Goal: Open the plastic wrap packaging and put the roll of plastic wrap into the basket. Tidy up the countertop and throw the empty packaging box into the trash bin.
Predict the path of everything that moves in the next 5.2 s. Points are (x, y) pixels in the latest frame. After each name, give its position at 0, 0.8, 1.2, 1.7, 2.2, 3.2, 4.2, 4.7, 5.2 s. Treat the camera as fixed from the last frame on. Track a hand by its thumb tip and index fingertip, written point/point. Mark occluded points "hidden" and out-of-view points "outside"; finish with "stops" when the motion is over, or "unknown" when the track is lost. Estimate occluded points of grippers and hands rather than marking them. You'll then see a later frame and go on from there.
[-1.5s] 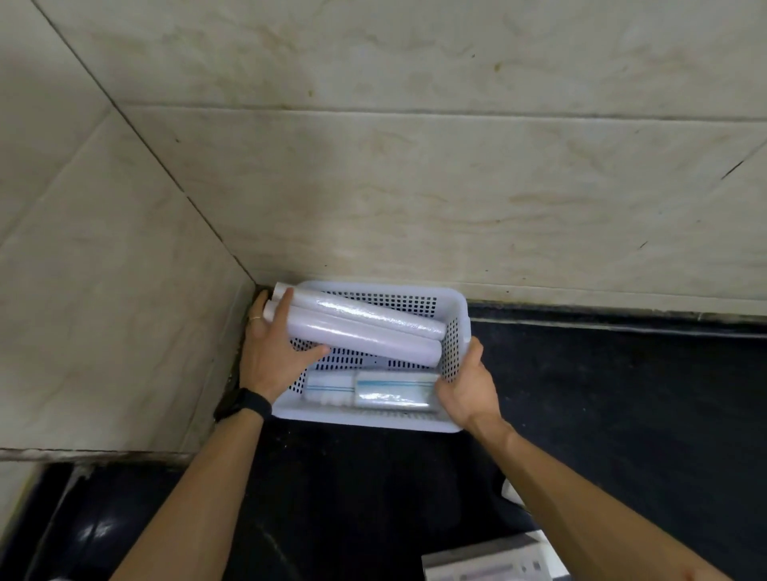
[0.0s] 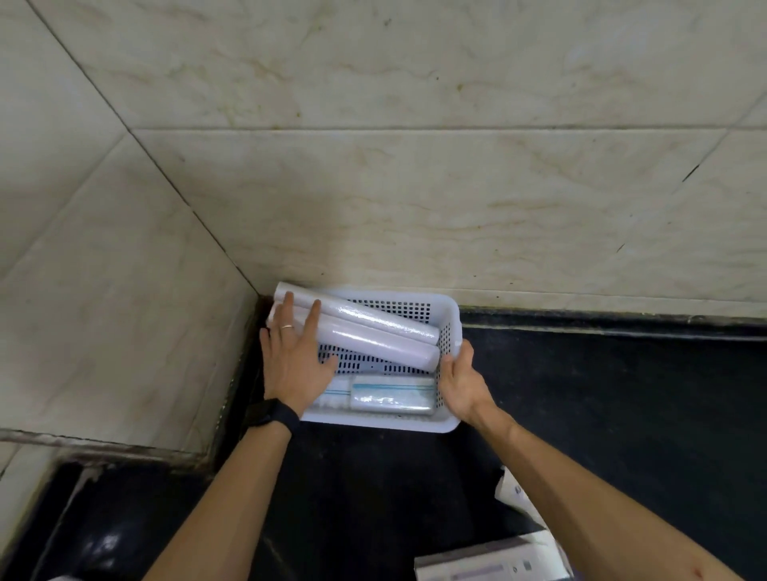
white perforated plastic basket: (363, 361) (380, 357) stops
small pale purple open carton: (489, 562) (509, 570) (499, 576) outside outside stops
long printed plastic wrap box: (515, 495) (597, 536) (584, 525) (445, 564) outside outside stops
rectangular white tissue pack: hidden outside outside outside outside outside (124, 498) stops
crumpled soft white tissue pack: hidden outside outside outside outside outside outside (55, 507) (47, 508)
left hand: (337, 355)/(314, 302) outside/(477, 529) outside/(469, 565) outside outside outside outside (103, 525)/(90, 519) outside/(51, 565)
right hand: (444, 353)/(449, 346) outside/(617, 537) outside/(626, 521) outside/(487, 567) outside/(350, 578) outside (163, 568)/(150, 522) (240, 547)/(234, 508) (213, 546)/(224, 510)

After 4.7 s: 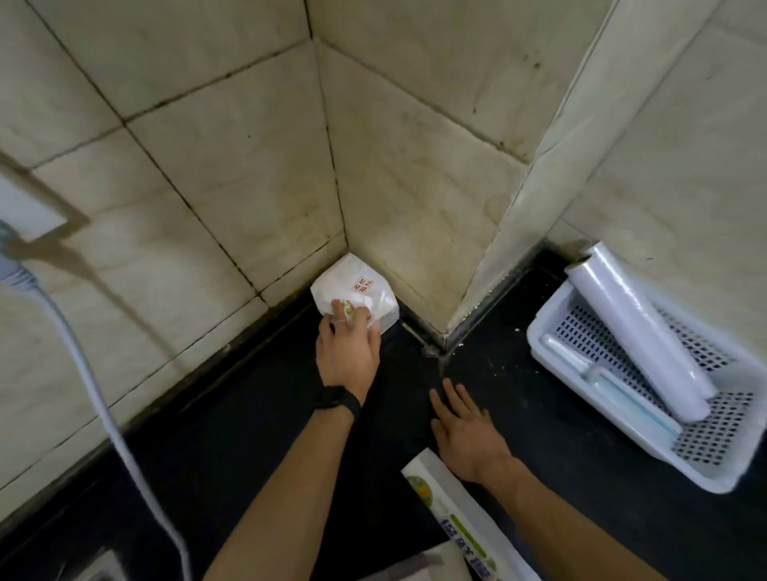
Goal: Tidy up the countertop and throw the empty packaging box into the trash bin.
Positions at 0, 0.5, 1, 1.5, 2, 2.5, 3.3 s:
small pale purple open carton: (422, 567) (422, 567) outside (584, 550) hidden hidden hidden
long printed plastic wrap box: (467, 525) (467, 525) (475, 539) outside hidden hidden hidden
left hand: (374, 327)/(360, 315) (365, 365)/(348, 328) outside/(410, 547) outside/(607, 538) unknown
right hand: (435, 419)/(434, 387) (431, 403)/(434, 383) outside/(539, 530) outside unknown

